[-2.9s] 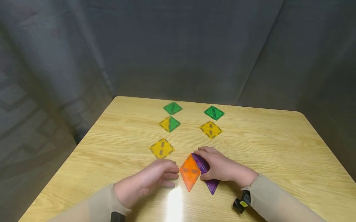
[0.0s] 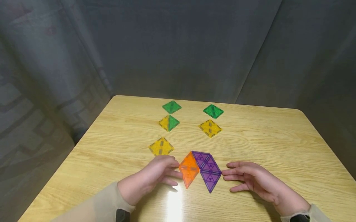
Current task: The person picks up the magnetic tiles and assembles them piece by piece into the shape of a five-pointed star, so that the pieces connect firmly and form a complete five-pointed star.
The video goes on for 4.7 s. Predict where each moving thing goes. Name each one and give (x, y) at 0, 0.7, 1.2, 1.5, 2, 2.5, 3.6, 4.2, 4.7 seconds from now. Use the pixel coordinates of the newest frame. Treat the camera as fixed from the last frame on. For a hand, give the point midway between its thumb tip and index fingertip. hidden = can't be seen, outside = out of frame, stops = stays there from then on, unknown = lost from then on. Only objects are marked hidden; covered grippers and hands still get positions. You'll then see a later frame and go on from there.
left hand: (179, 166) (179, 163) (185, 171) (185, 173) (186, 172) (186, 172) (188, 168) stops
right hand: (234, 169) (234, 169) (234, 169) (234, 169) (230, 169) (217, 172) (221, 174) (223, 173) (222, 176)

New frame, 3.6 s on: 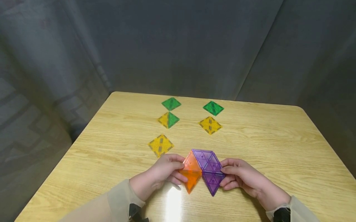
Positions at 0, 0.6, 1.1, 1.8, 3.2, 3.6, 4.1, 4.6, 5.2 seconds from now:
left hand: (188, 165) (189, 164) (190, 166) (190, 167) (188, 165) (190, 166) (189, 167) (191, 167) (155, 141)
right hand: (221, 172) (223, 171) (222, 174) (221, 176) (219, 176) (220, 175) (223, 177) (224, 176) (205, 137)

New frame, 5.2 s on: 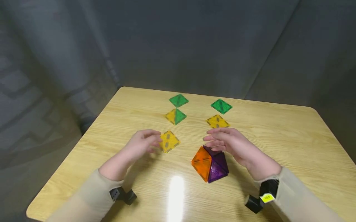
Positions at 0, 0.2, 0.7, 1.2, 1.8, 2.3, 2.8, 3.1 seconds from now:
yellow magnetic tile diamond: (169, 141) (169, 141) (169, 141) (166, 143) (165, 146) (165, 141) (185, 140) (201, 133)
left hand: (163, 137) (152, 133) (152, 134) (152, 136) (158, 141) (158, 138) (177, 137) (193, 132)
right hand: (213, 135) (195, 136) (185, 139) (186, 138) (184, 140) (184, 138) (199, 139) (216, 134)

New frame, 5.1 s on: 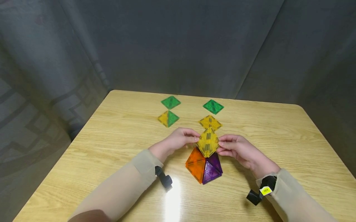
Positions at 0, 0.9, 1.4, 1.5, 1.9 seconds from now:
left hand: (202, 139) (202, 142) (202, 143) (202, 144) (191, 130)
right hand: (221, 145) (219, 148) (218, 149) (218, 149) (223, 138)

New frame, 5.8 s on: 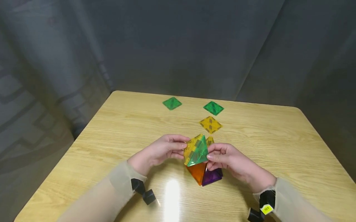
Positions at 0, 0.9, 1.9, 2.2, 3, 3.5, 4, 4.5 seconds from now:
yellow and green magnetic tile diamond: (196, 151) (194, 149) (192, 142) (193, 141) (193, 139) (193, 149) (192, 155) (192, 154)
left hand: (191, 145) (192, 144) (185, 138) (185, 137) (186, 138) (187, 147) (187, 152) (187, 151)
right hand: (208, 159) (198, 164) (197, 157) (197, 156) (198, 156) (221, 135) (214, 141) (213, 142)

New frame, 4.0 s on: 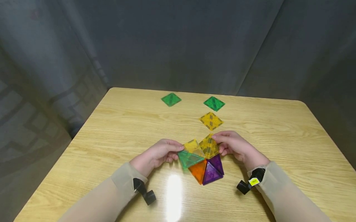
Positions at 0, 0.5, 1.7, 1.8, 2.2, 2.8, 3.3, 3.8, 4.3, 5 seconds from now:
left hand: (186, 151) (186, 150) (187, 148) (187, 148) (188, 148) (189, 148) (189, 148) (190, 149) (184, 143) (200, 110)
right hand: (215, 139) (214, 140) (213, 141) (213, 140) (213, 140) (214, 140) (214, 140) (215, 140) (221, 140) (232, 117)

